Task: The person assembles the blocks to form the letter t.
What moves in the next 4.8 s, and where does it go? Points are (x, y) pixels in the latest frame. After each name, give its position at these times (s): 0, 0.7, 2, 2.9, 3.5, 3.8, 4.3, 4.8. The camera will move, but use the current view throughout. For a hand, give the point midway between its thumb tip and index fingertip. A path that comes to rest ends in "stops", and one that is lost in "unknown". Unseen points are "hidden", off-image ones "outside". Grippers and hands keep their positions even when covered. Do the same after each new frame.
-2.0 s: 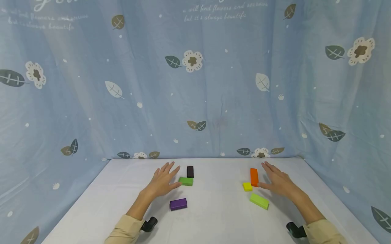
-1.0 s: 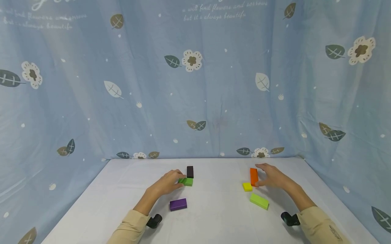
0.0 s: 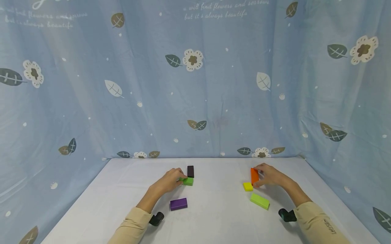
orange block: (255, 176) (255, 176) (254, 173) (248, 176) (243, 177) (241, 177) (237, 178) (233, 179)
right hand: (253, 179) (253, 179) (252, 177) (245, 178) (241, 179) (239, 180) (235, 181) (231, 182)

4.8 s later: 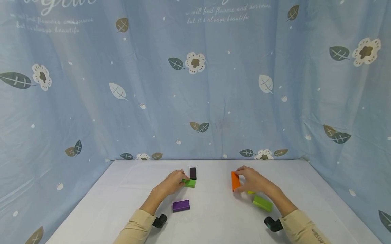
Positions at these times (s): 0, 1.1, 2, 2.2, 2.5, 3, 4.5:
orange block: (235, 181) (224, 184) (218, 187) stops
right hand: (234, 184) (222, 187) (216, 191) stops

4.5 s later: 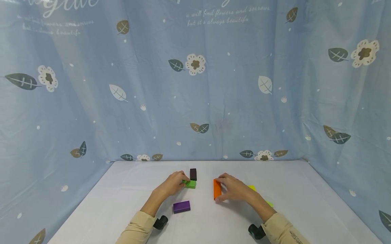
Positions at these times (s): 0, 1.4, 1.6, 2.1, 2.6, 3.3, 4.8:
green block: (190, 184) (190, 184) (190, 184) (190, 184) (190, 184) (189, 184) (195, 175)
left hand: (185, 185) (186, 184) (185, 184) (185, 184) (185, 185) (185, 186) (191, 177)

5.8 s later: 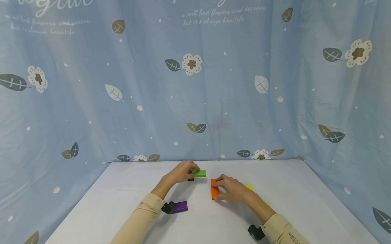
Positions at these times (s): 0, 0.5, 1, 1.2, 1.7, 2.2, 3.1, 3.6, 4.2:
green block: (199, 174) (203, 174) (206, 174) (207, 174) (208, 176) stops
left hand: (196, 175) (200, 175) (203, 176) (204, 176) (204, 177) stops

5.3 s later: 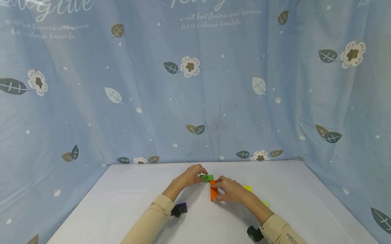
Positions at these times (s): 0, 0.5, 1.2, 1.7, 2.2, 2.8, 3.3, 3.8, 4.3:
right hand: (211, 196) (211, 195) (211, 196) (211, 196) (210, 196) (200, 203) (190, 212) (184, 209) (184, 211)

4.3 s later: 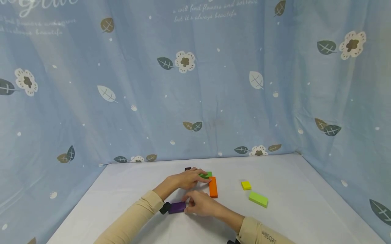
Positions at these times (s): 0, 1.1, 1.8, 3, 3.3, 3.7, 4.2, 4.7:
purple block: (177, 207) (182, 207) (188, 206) (205, 196) (210, 193) (214, 189) (217, 183) (219, 179)
right hand: (182, 210) (187, 210) (193, 208) (211, 199) (216, 196) (219, 192) (222, 186) (224, 181)

